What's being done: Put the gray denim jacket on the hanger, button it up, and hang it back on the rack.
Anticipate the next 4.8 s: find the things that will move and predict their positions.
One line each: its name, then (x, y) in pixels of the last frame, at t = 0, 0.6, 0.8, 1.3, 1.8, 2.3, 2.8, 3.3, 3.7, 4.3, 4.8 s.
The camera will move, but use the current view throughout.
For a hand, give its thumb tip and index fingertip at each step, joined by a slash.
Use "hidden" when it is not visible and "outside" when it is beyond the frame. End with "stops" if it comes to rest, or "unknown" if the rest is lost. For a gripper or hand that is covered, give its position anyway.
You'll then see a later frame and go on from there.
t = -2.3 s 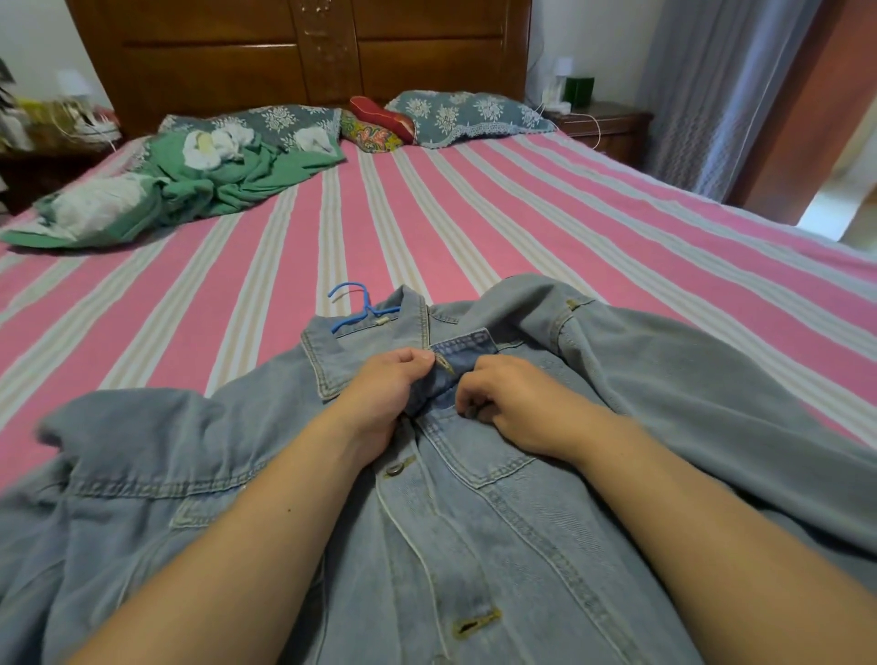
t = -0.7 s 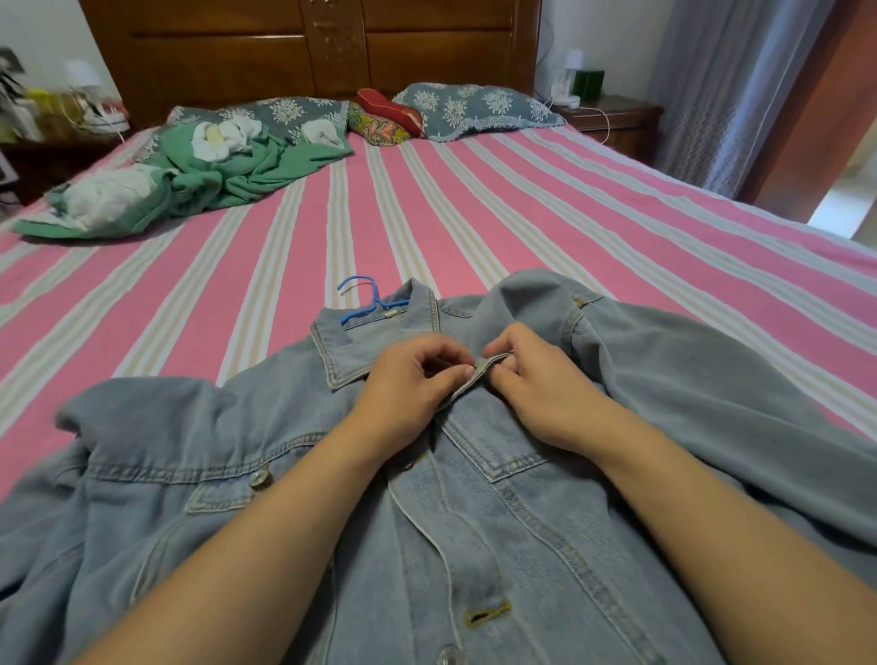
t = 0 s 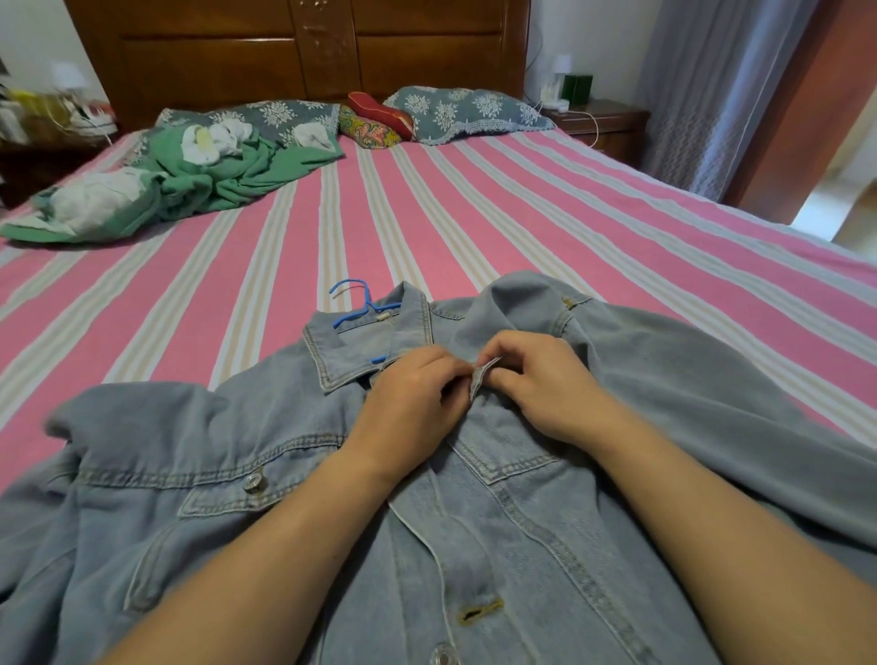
gray denim jacket: (445, 494) (449, 490) (447, 494) (446, 493) (449, 494) (451, 496) (423, 553) (415, 638) (427, 599) (427, 589) (411, 606)
left hand: (469, 378)/(473, 373) (466, 387)/(471, 383) (484, 388)/(465, 384) (484, 383)/(466, 386) (482, 388)/(463, 391) (480, 414)/(489, 405) (395, 554)/(410, 484) outside outside/(448, 629) (434, 656)/outside outside
right hand: (481, 377)/(475, 374) (477, 382)/(479, 361) (487, 381)/(479, 357) (488, 385)/(487, 363) (489, 384)/(490, 360) (490, 386)/(498, 376) (506, 426)/(514, 415) outside/(490, 637) (613, 572)/(581, 613) outside (549, 553)/(526, 578)

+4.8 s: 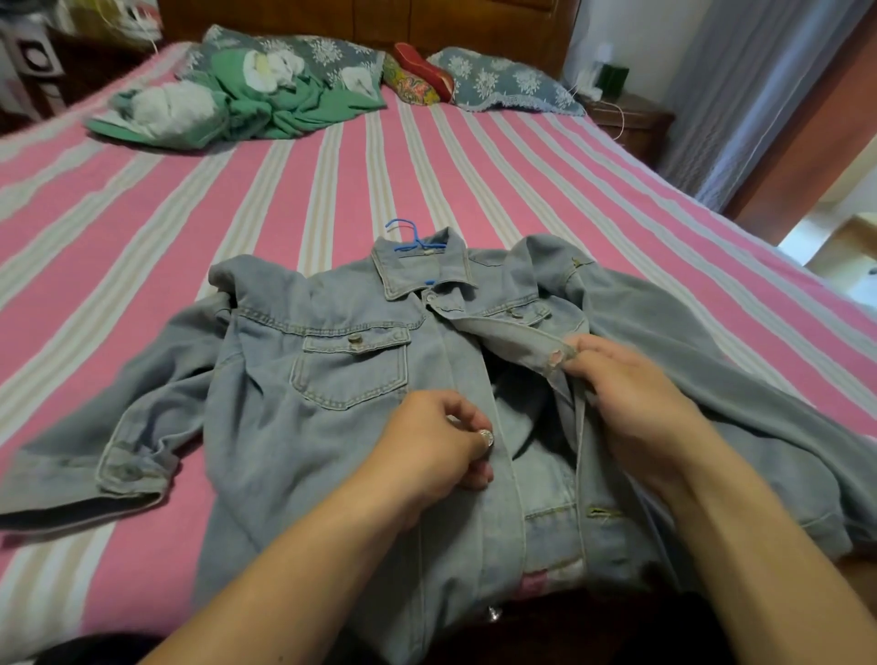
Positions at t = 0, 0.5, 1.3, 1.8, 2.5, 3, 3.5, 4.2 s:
left hand: (479, 439)/(483, 438) (482, 438)/(484, 430) (477, 425)/(487, 441) (475, 424)/(463, 429) (473, 440)/(471, 427) (474, 450)/(467, 430) (471, 451)/(459, 431) (469, 424)/(466, 447)
right hand: (556, 368)/(542, 375) (501, 440)/(493, 435) (521, 468)/(499, 443) (510, 426)/(496, 420) (491, 431)/(486, 423) (495, 431)/(467, 410) (501, 406)/(476, 393) (496, 439)/(490, 443)

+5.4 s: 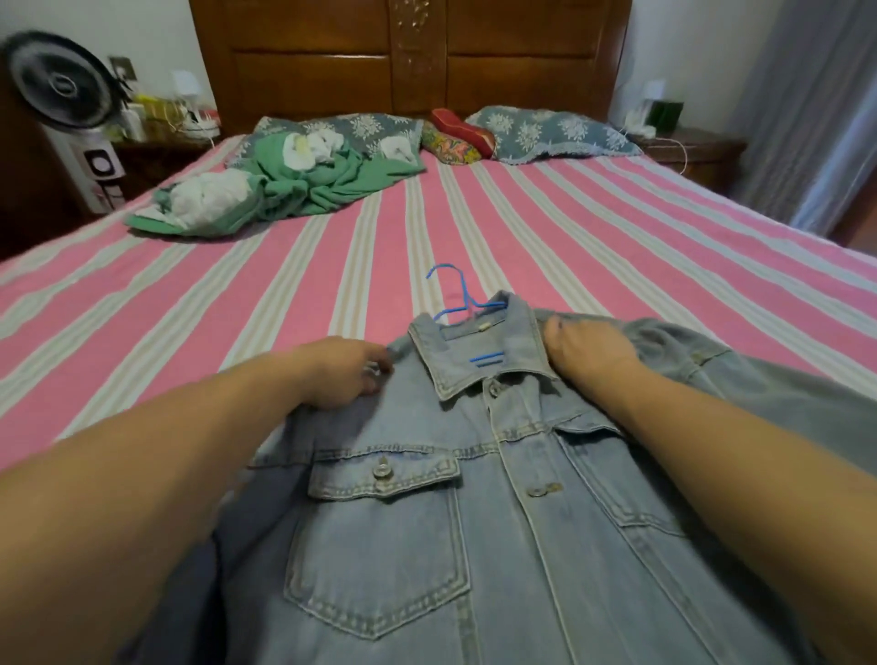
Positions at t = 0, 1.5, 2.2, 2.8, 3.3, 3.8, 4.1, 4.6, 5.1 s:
gray denim jacket: (534, 507) (594, 616) (604, 604) outside (607, 619) (602, 603) (586, 602) stops
blue plastic hanger: (467, 302) (487, 292) stops
left hand: (376, 381)/(387, 364) outside outside unknown
right hand: (572, 337)/(568, 317) outside outside outside outside outside outside outside outside

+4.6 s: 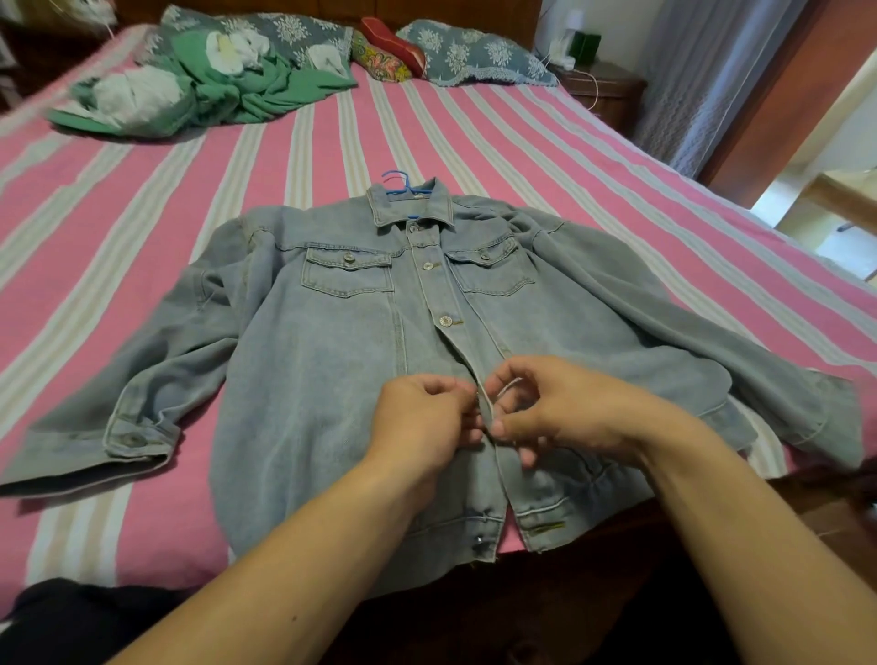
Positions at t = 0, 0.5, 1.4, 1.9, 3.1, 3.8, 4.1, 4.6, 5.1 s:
gray denim jacket: (449, 332) (447, 333) (446, 331) (447, 331) (456, 346) (456, 346) (456, 346) (444, 330) (341, 293)
left hand: (467, 394)/(476, 400) (464, 394)/(454, 390) (470, 402)/(460, 391) (460, 403)/(450, 377) (539, 551)/(526, 543) (202, 648)/(169, 516) outside/(87, 652) (275, 428)/(271, 439) outside
right hand: (494, 432)/(488, 403) (496, 382)/(488, 377) (483, 386)/(459, 373) (481, 390)/(468, 378) (773, 474)/(773, 471) (466, 559)/(484, 465) (534, 543)/(512, 432) (588, 385)/(555, 373) (379, 235)/(346, 206)

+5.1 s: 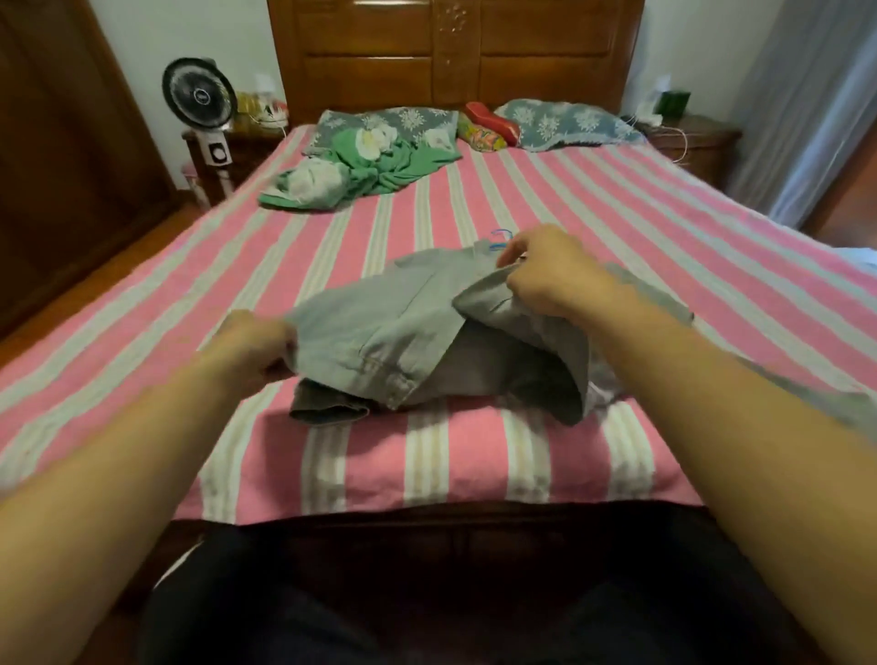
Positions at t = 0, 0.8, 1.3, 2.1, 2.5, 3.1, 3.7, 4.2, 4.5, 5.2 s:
gray denim jacket: (473, 315) (475, 325) (468, 327) (466, 332) (467, 333) (468, 334) (472, 333) (472, 336) (478, 331) (562, 307)
left hand: (290, 344)/(292, 339) (333, 428)/(329, 442) (389, 416)/(396, 411) (439, 427)/(419, 439) (431, 436)/(419, 431) (425, 439)/(421, 429) (444, 431)/(433, 438) (442, 438)/(433, 425) (420, 413)/(419, 410) (411, 278)/(405, 290)
right hand: (519, 276)/(498, 260) (504, 375)/(500, 377) (461, 390)/(466, 405) (446, 415)/(438, 424) (446, 450)/(434, 434) (451, 428)/(437, 428) (459, 417)/(452, 409) (454, 425)/(452, 423) (552, 458)/(533, 384) outside/(863, 198)

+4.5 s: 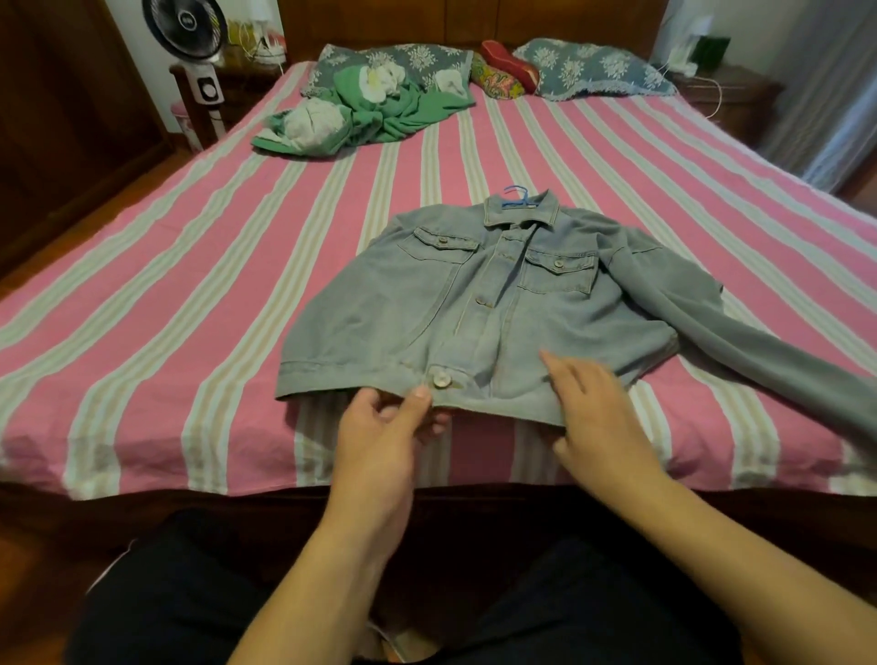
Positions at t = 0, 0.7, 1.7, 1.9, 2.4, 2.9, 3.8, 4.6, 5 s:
gray denim jacket: (488, 299) (600, 269) (580, 276) (560, 276) (552, 271) (570, 283) (524, 310) (515, 296) (516, 303)
blue plastic hanger: (522, 202) (536, 189) (523, 204) stops
left hand: (422, 390)/(422, 387) (417, 235)/(409, 249) (386, 388)/(414, 390) (397, 466)/(392, 476) (401, 352)/(406, 345) (448, 402)/(461, 372) (331, 450)/(348, 388) (464, 404)/(455, 400) (508, 365)/(514, 366)
right hand: (563, 441)/(548, 360) outside (784, 291)/(783, 286) (616, 358)/(622, 352) (459, 357)/(467, 365) (734, 325)/(756, 305) (531, 448)/(512, 413) (543, 431)/(513, 398) (553, 419)/(550, 426)

